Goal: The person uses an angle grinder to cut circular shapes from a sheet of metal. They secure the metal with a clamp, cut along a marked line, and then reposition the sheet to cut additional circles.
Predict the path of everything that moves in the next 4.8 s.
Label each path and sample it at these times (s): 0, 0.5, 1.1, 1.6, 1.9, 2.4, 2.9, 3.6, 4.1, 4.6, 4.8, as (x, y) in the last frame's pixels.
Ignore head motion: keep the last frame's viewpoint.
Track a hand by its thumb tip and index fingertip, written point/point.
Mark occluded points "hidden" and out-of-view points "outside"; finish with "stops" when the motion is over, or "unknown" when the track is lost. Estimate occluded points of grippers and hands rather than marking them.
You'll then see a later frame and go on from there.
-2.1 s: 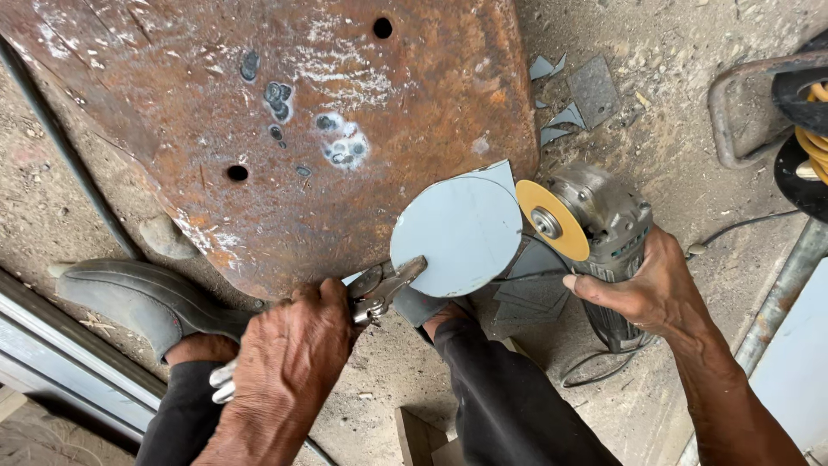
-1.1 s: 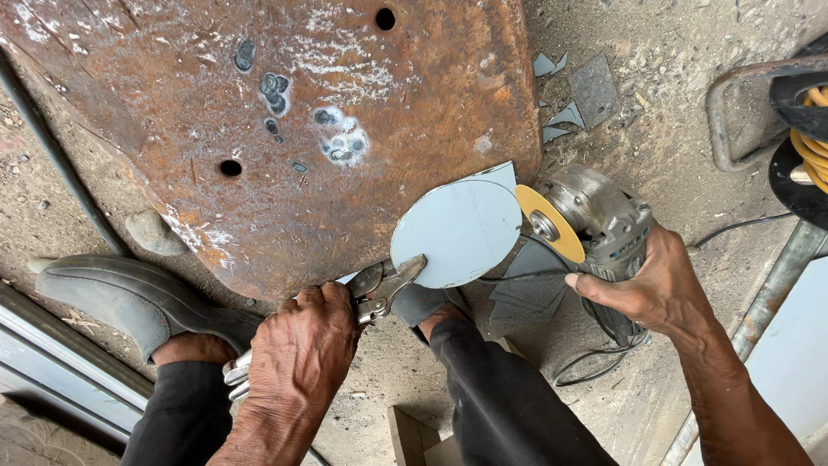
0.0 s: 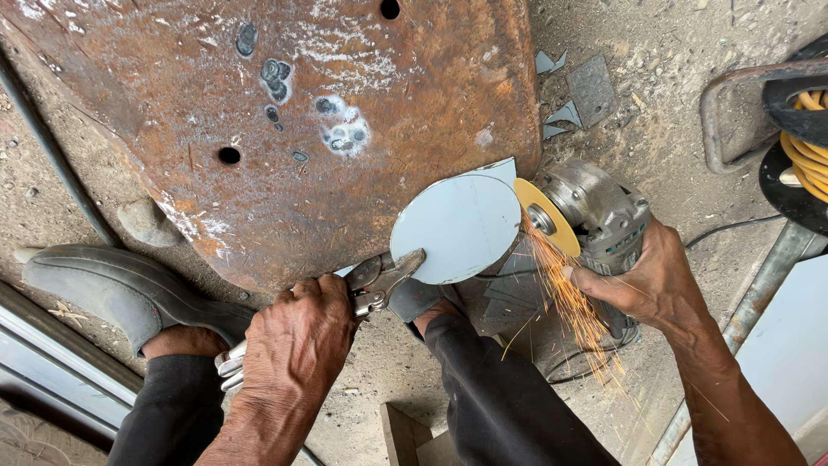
angle grinder with yellow disc: (596, 237) (600, 237) (602, 246) (602, 249) (603, 248) (616, 239) (608, 232) (610, 230) (615, 245) (618, 238) (610, 234)
right hand: (576, 273)/(588, 223) (576, 271)/(583, 227) (577, 279)/(586, 233) (581, 286)/(588, 241) (585, 287)/(595, 239) (592, 283)/(601, 229) (587, 277)/(597, 223) (593, 276)/(600, 225) (595, 289)/(608, 236) (601, 284)/(609, 225) (601, 280)/(607, 221)

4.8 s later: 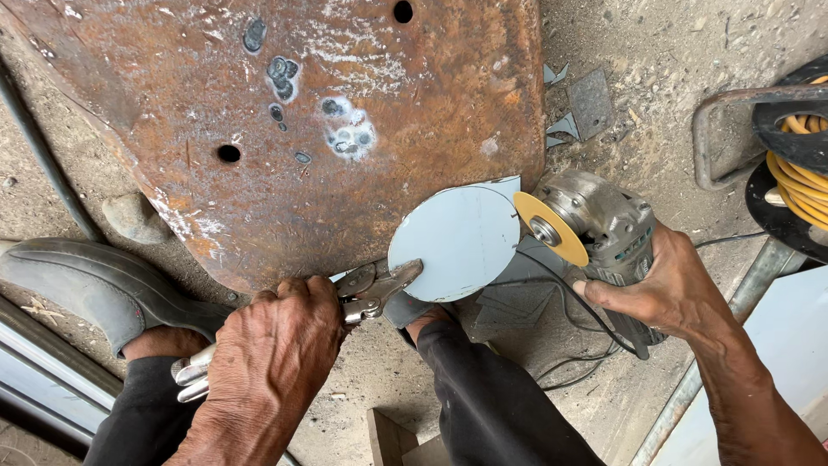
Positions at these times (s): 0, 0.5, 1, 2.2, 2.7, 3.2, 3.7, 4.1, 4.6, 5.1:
angle grinder with yellow disc: (603, 246) (604, 239) (605, 236) (609, 234) (609, 227) (608, 223) (609, 221) (609, 229) (617, 226) (611, 219)
right hand: (593, 291)/(599, 233) (589, 286)/(597, 229) (587, 285)/(596, 232) (599, 287)/(605, 229) (594, 277)/(606, 231) (595, 274)/(603, 220) (597, 273)/(609, 226) (600, 283)/(615, 228) (608, 280)/(610, 222) (600, 272)/(608, 215)

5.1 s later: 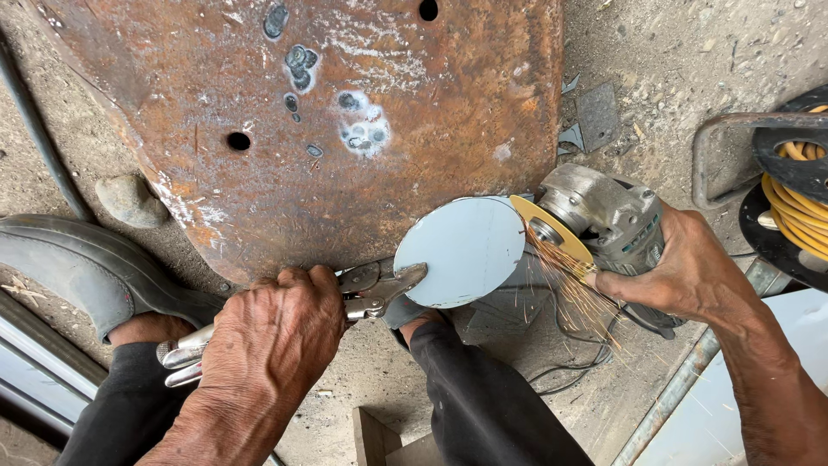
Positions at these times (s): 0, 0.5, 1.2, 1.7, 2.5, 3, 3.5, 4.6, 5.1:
angle grinder with yellow disc: (609, 232) (611, 228) (612, 224) (612, 223) (619, 234) (620, 221) (619, 218) (618, 205) (624, 204)
steel locking pliers: (354, 293) (357, 294) (357, 295) (357, 295) (361, 293) (363, 295) (363, 295) (366, 294) (371, 293)
left hand: (334, 303)/(304, 304) (337, 306)/(308, 301) (329, 309)/(310, 288) (332, 308)/(304, 298) (334, 301)/(311, 303) (342, 307)/(314, 294) (340, 309)/(312, 300) (340, 304)/(312, 300) (332, 309)/(322, 282)
right hand: (596, 283)/(606, 228) (597, 278)/(603, 222) (597, 275)/(611, 225) (594, 278)/(611, 219) (608, 286)/(616, 228) (612, 274)/(619, 212) (608, 269)/(619, 213) (615, 259)/(627, 209) (620, 255)/(632, 202)

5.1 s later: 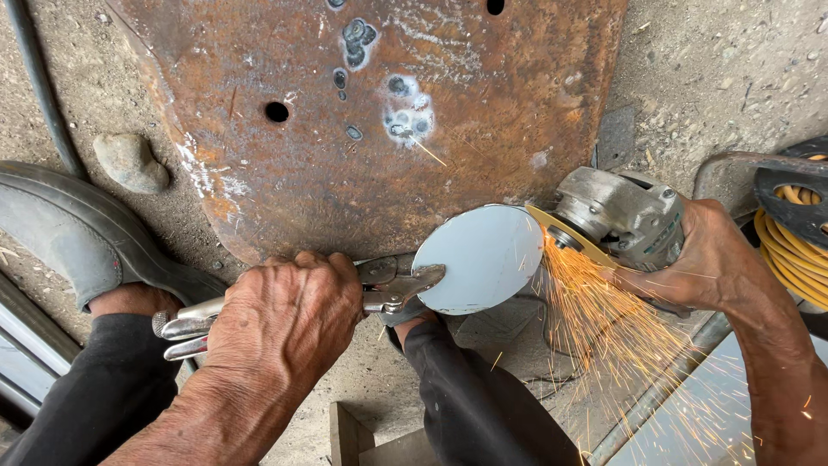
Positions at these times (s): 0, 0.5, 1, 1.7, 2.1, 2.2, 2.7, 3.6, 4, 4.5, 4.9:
angle grinder with yellow disc: (626, 227) (629, 222) (630, 218) (639, 219) (635, 214) (635, 212) (634, 212) (650, 261) (638, 248) (609, 238) (614, 238)
steel locking pliers: (371, 287) (374, 287) (377, 287) (382, 285) (382, 286) (384, 286) (385, 287) (190, 351) (129, 267) outside outside
pale blue sheet-metal disc with corner tab: (479, 259) (480, 258) (482, 258) (484, 258) (484, 259) (485, 259) (485, 260) (350, 271) (275, 218) (49, 34) (47, 83)
left hand: (330, 300)/(321, 271) (330, 300)/(325, 263) (335, 300)/(321, 276) (339, 294)/(322, 286) (343, 293)/(324, 292) (342, 293)/(324, 293) (330, 307)/(335, 271) (83, 367)/(82, 350) outside outside outside
right hand: (617, 276)/(634, 226) (620, 274)/(634, 210) (622, 272)/(634, 208) (630, 273)/(651, 206) (633, 269)/(653, 205) (633, 269)/(653, 207) (635, 270)/(662, 186) (614, 290)/(620, 247) (607, 280)/(616, 235) (584, 267)/(588, 245) (582, 266)/(594, 232)

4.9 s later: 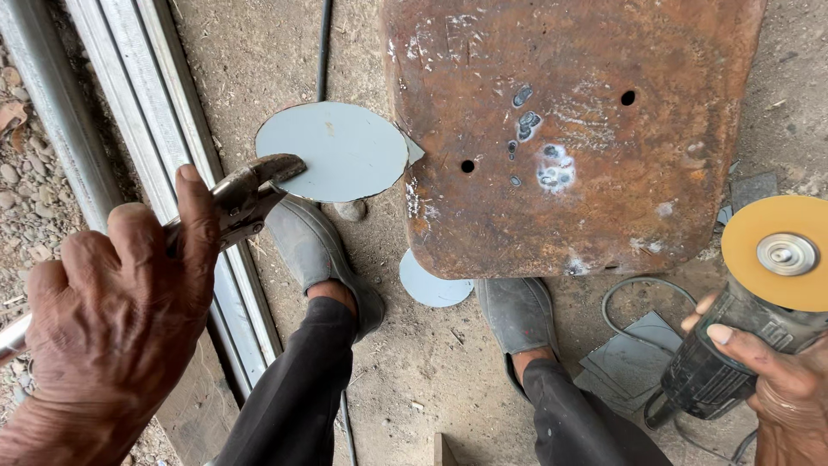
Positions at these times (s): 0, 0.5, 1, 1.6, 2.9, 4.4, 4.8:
angle grinder with yellow disc: (758, 306) (741, 297) (736, 300) (734, 308) (763, 230) (747, 211) (747, 214)
steel locking pliers: (237, 205) (240, 171) (168, 129) (340, 228) (408, 235) stops
pale blue sheet-metal disc with corner tab: (333, 151) (324, 111) (302, 47) (449, 193) (517, 216) (509, 218) (511, 219)
left hand: (183, 246)/(182, 166) (183, 217)/(140, 135) (145, 204)/(105, 156) (292, 256)/(306, 224) (360, 234)/(370, 226) (357, 244)/(355, 240) (357, 247)/(354, 240)
right hand: (718, 332)/(732, 297) (709, 327)/(719, 290) (698, 321)/(706, 298) (694, 332)/(701, 298) (718, 293)/(750, 225) (714, 283)/(760, 191) (722, 278)/(762, 189)

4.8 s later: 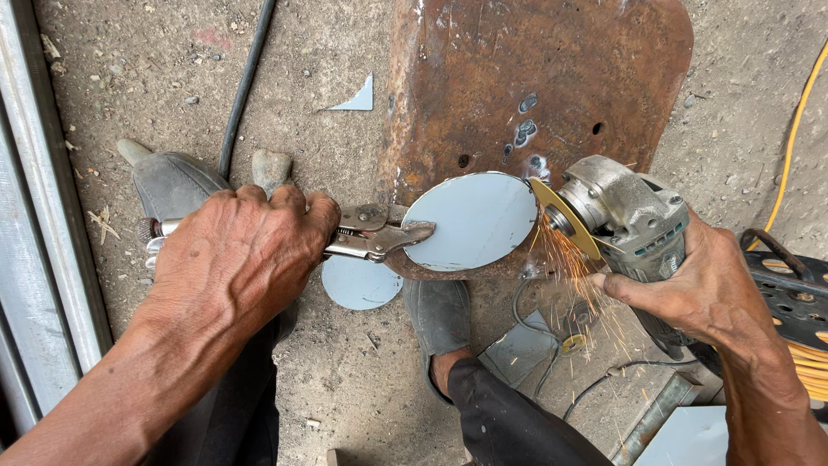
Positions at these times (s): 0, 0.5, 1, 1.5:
angle grinder with yellow disc: (627, 237) (626, 242) (625, 245) (610, 253)
right hand: (611, 284)/(634, 220) (602, 291)/(625, 223) (602, 294)/(628, 254) (582, 294)/(605, 259)

